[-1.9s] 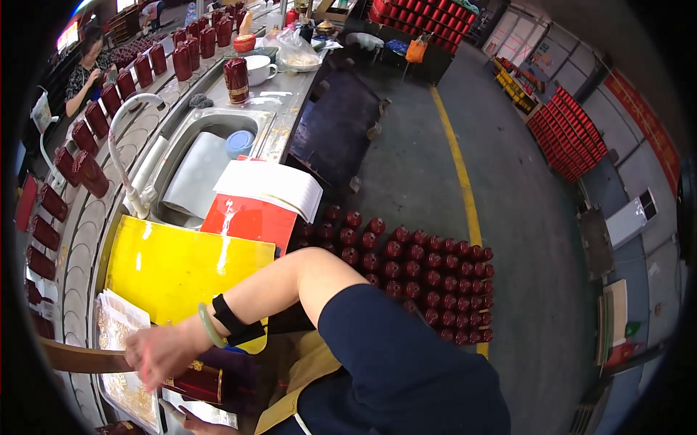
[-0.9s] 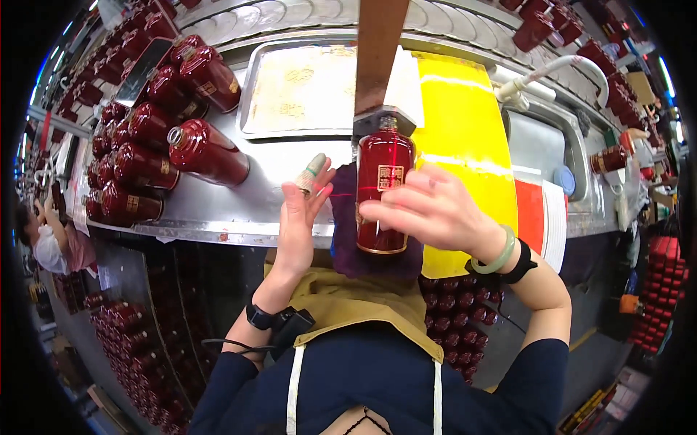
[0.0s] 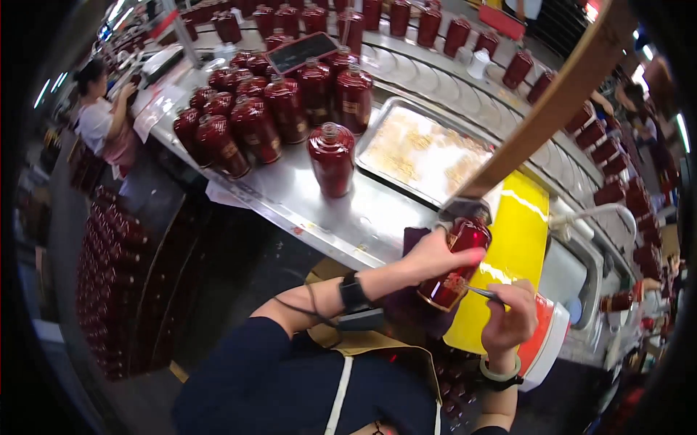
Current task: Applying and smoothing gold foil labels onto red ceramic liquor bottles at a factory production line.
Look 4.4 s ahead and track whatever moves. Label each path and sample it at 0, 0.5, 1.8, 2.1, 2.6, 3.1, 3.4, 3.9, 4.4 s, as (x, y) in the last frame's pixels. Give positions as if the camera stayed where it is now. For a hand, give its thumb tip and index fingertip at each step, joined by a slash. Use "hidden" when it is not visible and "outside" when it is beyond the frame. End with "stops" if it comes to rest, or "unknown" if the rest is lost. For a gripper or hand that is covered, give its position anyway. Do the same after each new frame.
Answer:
red bottle with square gold label: (454, 264) (245, 166) (292, 140) stops
glossy red ceramic bottle: (332, 160) (332, 160) (412, 228) (449, 264) (455, 262) (460, 252) (453, 256) (455, 254) (471, 292)
small dark green scraper: (486, 294) (494, 292) (457, 297) (445, 317) (452, 310) (458, 303) (451, 301) (463, 309) (532, 284)
left hand: (474, 253)/(467, 238) (282, 171)/(248, 150) (408, 246)/(404, 210) (446, 279)/(438, 235) (447, 260)/(444, 236) (455, 299)/(450, 248) (436, 302)/(444, 237) (453, 305)/(448, 243) (441, 334)/(479, 253)
right hand: (482, 297)/(491, 293) (499, 296)/(508, 288) (407, 311)/(463, 256) (414, 308)/(477, 270) (420, 308)/(479, 266) (426, 301)/(476, 266) (428, 299)/(472, 268) (440, 311)/(472, 273) (510, 279)/(515, 275)

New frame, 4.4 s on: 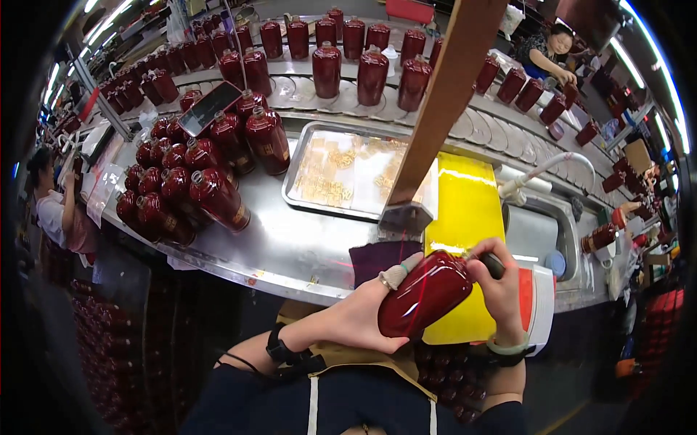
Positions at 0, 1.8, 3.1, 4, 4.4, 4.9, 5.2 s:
glossy red ceramic bottle: (427, 294) (519, 244) (519, 240) (518, 234) (535, 227) (470, 240) (466, 246)
glossy red ceramic bottle: hidden (372, 72) (290, 206) stops
small dark green scraper: (491, 264) hidden hidden hidden hidden hidden (528, 226)
left hand: (410, 341)/(423, 254) (389, 95)/(370, 78) (317, 228)/(288, 203) (323, 273)/(309, 248) (390, 281)/(389, 247) (445, 279)/(441, 213) (447, 287)/(447, 222)
right hand: (466, 266)/(471, 261) (523, 242)/(526, 244) (526, 240)/(530, 244) (533, 233)/(535, 235) (555, 226)/(558, 229) (503, 230)/(507, 227) (505, 220)/(515, 210)

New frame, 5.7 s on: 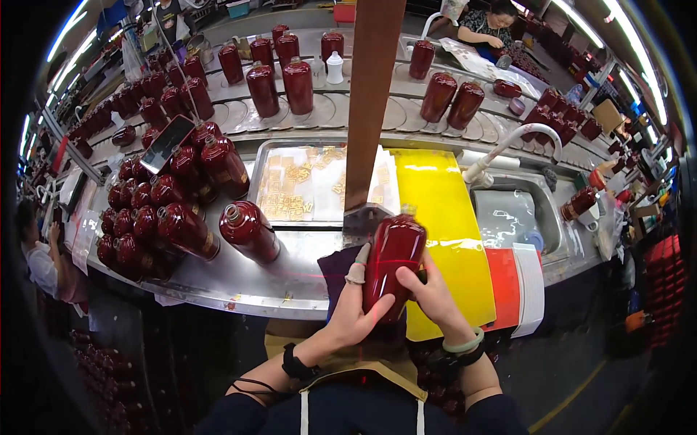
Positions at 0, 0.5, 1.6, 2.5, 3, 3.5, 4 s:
glossy red ceramic bottle: (394, 264) (377, 280) (370, 270) stops
small dark green scraper: hidden hidden (411, 299) (409, 303) (409, 302) (390, 184) hidden
left hand: (391, 301)/(367, 245) (380, 297)/(353, 258) (371, 315)/(348, 259) (373, 324)/(347, 263) (367, 318)/(346, 262) (315, 264)/(304, 237) (295, 249)/(282, 225)
right hand: (396, 271)/(405, 239) (379, 277)/(388, 245) (387, 299)/(396, 267) (377, 315)/(398, 265) (379, 311)/(397, 265) (377, 185)/(378, 181) (358, 189)/(361, 177)

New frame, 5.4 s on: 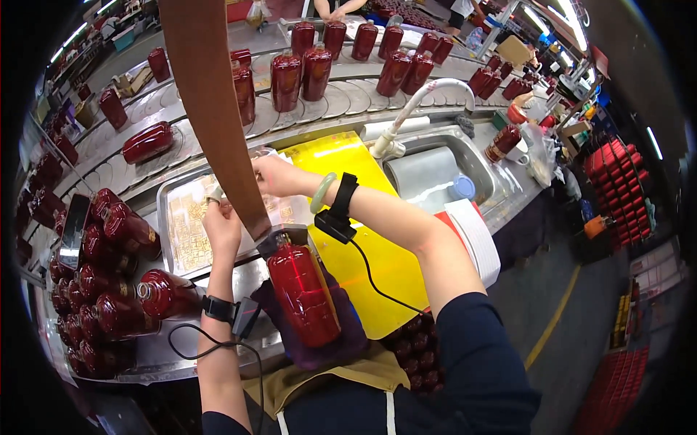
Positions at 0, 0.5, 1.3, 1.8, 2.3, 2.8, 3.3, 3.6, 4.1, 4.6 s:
small dark green scraper: hidden (342, 174) (331, 220) (328, 239) (328, 242) (346, 270) stops
gold foil character label: hidden (322, 200) (307, 275) (306, 277) stops
left hand: (236, 207)/(229, 201) (264, 242)/(246, 225) (310, 290)/(276, 256) (315, 291)/(275, 259) (315, 293)/(279, 261) (296, 280)/(271, 255) (299, 281)/(271, 254) (303, 280)/(273, 253) unknown
right hand: (253, 187)/(245, 181) (320, 190)/(309, 175) (302, 237)/(297, 222) (292, 255)/(297, 243) (293, 256)/(297, 244) (316, 271)/(314, 244) (312, 279)/(315, 244) (310, 282)/(315, 242) unknown

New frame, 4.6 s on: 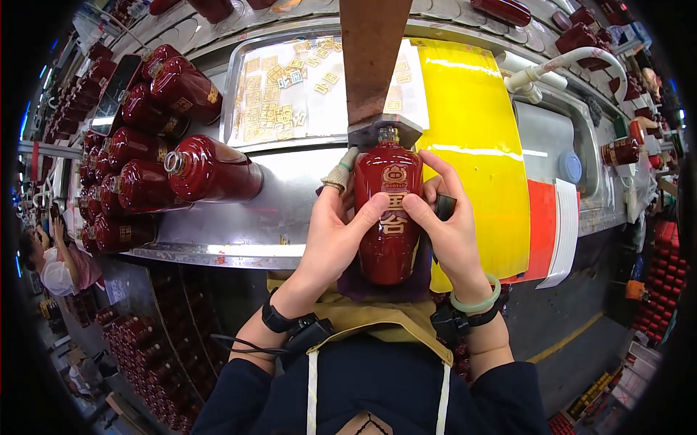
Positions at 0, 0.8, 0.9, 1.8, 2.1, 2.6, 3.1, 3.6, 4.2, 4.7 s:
small dark green scraper: (444, 207) (444, 206) (444, 207) (443, 187) (444, 186) (448, 142) (405, 141) (444, 197) (455, 170) (405, 164)
right hand: (400, 203)/(419, 159) (401, 202)/(419, 159) (400, 204)/(419, 158) (397, 180)/(412, 154) (400, 176)/(412, 153) (455, 145)/(458, 120) (436, 149)/(412, 131) (404, 202)/(417, 157) (456, 170)/(473, 124) (420, 177)/(408, 156)

